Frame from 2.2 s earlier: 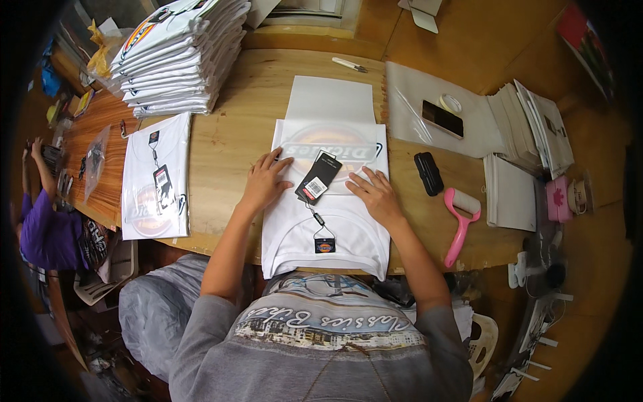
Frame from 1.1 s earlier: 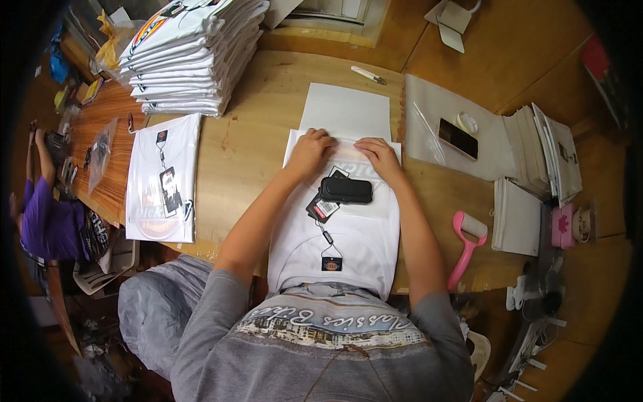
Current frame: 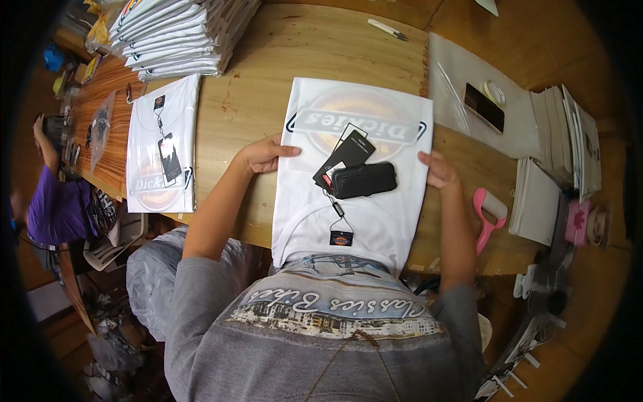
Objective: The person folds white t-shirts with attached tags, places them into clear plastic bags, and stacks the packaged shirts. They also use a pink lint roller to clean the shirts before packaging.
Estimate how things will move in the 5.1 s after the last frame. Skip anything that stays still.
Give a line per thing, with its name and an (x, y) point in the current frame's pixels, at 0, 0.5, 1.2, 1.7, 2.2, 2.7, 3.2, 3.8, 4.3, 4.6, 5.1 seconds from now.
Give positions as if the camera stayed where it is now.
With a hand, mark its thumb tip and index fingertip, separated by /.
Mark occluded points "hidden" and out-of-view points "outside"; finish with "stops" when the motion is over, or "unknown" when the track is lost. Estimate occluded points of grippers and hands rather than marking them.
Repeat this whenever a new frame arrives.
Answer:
black case: (364, 180) (364, 180) (364, 180) (364, 180) (364, 180) (364, 180) (364, 180) (364, 180) (364, 180) (364, 180) (457, 158)
clear plastic bag: hidden hidden (471, 95) (473, 83) (405, 139) outside outside (360, 28) (361, 53) (356, 80) (359, 82)
left hand: (299, 149)/(309, 141) (289, 148)/(286, 147) (282, 144)/(277, 129) (402, 136)/(392, 100) (373, 22)/(390, 52) outside unknown
right hand: (418, 154)/(404, 146) (409, 163)/(417, 149) (470, 122)/(476, 123) (456, 95)/(454, 90) (426, 85)/(415, 33) outside outside (421, 92)/(426, 90) (418, 116)/(423, 113) (428, 146)/(428, 142) (451, 166)/(464, 152)

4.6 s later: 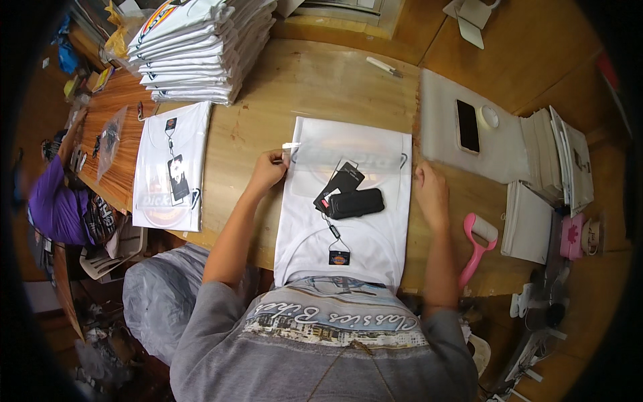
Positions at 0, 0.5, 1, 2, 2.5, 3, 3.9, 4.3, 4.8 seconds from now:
folded white logo t-shirt: (346, 203) (346, 203) (346, 203) (354, 210) (317, 202) (340, 217) (357, 146) stops
translucent tissue paper sheet: (351, 161) (351, 161) (351, 161) (362, 172) (283, 201) hidden hidden hidden hidden
black case: (357, 203) (448, 187) (461, 192) stops
clear plastic bag: (356, 116) (359, 117) (353, 136) (354, 210) (330, 205) (343, 223) (353, 151) stops
left hand: (284, 165)/(288, 163) (293, 165)/(291, 164) (288, 176)/(288, 177) (279, 294)/(278, 293) (377, 276)/(384, 276) (367, 151)/(373, 125) (286, 207)/(286, 195) (289, 202)/(282, 184) (293, 210)/(286, 193)
right hand: (420, 176)/(421, 173) (442, 195)/(455, 181) (415, 183)/(414, 183) (395, 310)/(396, 310) (434, 238)/(437, 227) (421, 250)/(433, 227) (403, 219)/(393, 209) (297, 225)/(302, 217) (332, 253)/(338, 251)

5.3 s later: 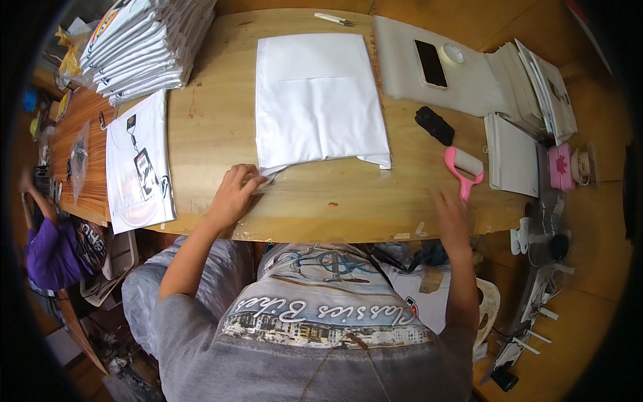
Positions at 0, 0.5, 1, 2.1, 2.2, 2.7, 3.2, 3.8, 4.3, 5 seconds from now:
folded white logo t-shirt: (320, 100) (320, 100) (313, 99) (313, 92) (307, 90) (309, 166) (306, 162) (286, 167) (142, 166) (137, 170)
clear plastic bag: (320, 106) (317, 101) (313, 99) (313, 92) (307, 90) (309, 166) (306, 162) (286, 167) (142, 166) (137, 170)
left hand: (254, 189)/(262, 175) (256, 171)/(254, 174) (257, 137)/(252, 143) (263, 146)/(260, 126) (251, 130)/(242, 118) (261, 109)/(238, 100) (310, 125)/(303, 103) (245, 183)/(230, 169) (131, 187)/(117, 186) (152, 8)/outside
right hand: (443, 209)/(437, 191) (396, 154)/(396, 150) (386, 119)/(387, 121) (372, 148)/(381, 123) (392, 135)/(398, 114) (373, 99)/(382, 99) (314, 118)/(321, 98) (348, 174)/(357, 144) (178, 157)/(182, 145) (224, 95)/(220, 96)

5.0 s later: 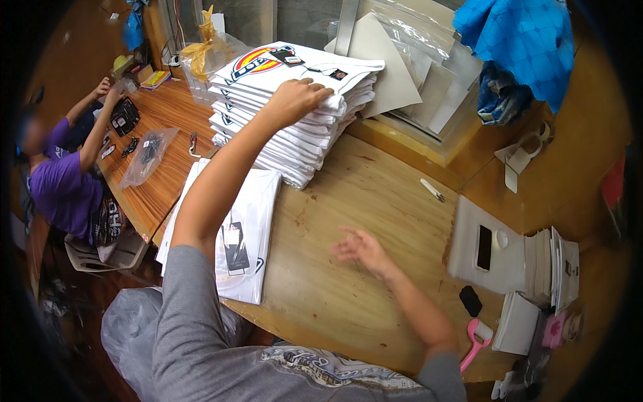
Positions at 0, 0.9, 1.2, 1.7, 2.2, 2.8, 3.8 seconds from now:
folded white logo t-shirt: (299, 72) (303, 153) (390, 270) (381, 301) (391, 299) (383, 298) (383, 298)
black and white hang tags: (287, 57) (273, 121) (364, 255) (379, 281) (386, 276) (378, 276) (379, 277)
left hand: (317, 101)/(326, 92) (284, 239)/(299, 221) (328, 341)/(345, 336) (335, 298)/(334, 294) (353, 287)/(346, 280) (350, 271)/(347, 263) (316, 335)/(315, 315)
right hand: (350, 237)/(338, 228) (402, 124)/(400, 116) (452, 314)/(453, 307) (437, 314)/(439, 308) (438, 296)/(440, 295) (431, 294)/(431, 277) (414, 357)/(426, 348)

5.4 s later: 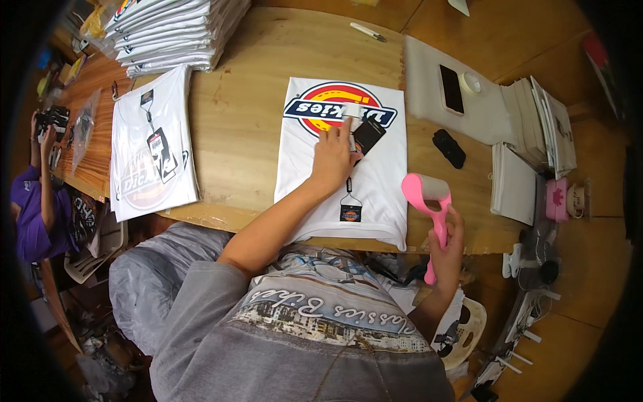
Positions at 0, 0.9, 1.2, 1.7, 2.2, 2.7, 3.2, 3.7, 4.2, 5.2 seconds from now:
pink lint roller: (432, 211) (390, 182) (365, 69) (362, 98) (472, 207) stops
black and white hang tags: (364, 133) (396, 255) (394, 247) (396, 239) (355, 150) (346, 151) (352, 152) (370, 163) (351, 156) (331, 121)
left hand: (356, 155)/(346, 119) (380, 249)/(390, 241) (382, 249)/(395, 240) (383, 241)/(389, 233) (340, 164)/(350, 171) (336, 165)/(345, 171) (342, 166)/(352, 171) (352, 171)/(360, 177) (339, 166)/(349, 174) (332, 137)/(325, 129)
right hand: (432, 234)/(447, 210) (408, 201)/(408, 175) (372, 91)/(372, 87) (389, 126)/(390, 105) (500, 186)/(500, 188) (493, 181)/(495, 183) (496, 181)/(497, 182) (503, 179)/(505, 180) (494, 182)/(495, 182) (353, 161)/(349, 153)

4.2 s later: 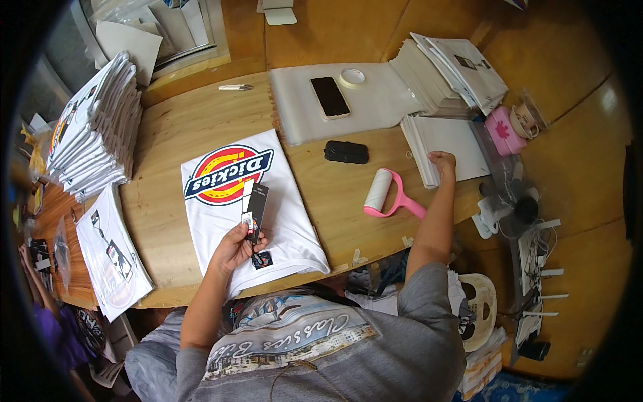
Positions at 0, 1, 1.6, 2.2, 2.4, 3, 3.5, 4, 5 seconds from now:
translucent tissue paper sheet: hidden (218, 146) (234, 162) (234, 162) (234, 162) (234, 162) (234, 162) (238, 181) (240, 182)
black case: (347, 153) (347, 153) (347, 153) (346, 151) (338, 146) (256, 204) stops
black and white hang tags: (254, 208) (227, 186) (245, 188) stops
left hand: (243, 222)/(255, 225) (232, 199)/(226, 194) (226, 206)/(212, 184) (223, 204)/(211, 183) (219, 204)/(211, 184) (222, 164)/(223, 157) (213, 163)/(215, 147) (203, 170)/(204, 168) (195, 205)/(193, 209)
right hand: (427, 155)/(429, 154) (256, 211)/(251, 206) (286, 208)/(277, 198) (352, 163)/(347, 136) (337, 160)/(335, 139) (244, 160)/(238, 156) (243, 153)/(237, 142) (263, 150)/(261, 143) (289, 171)/(297, 165)

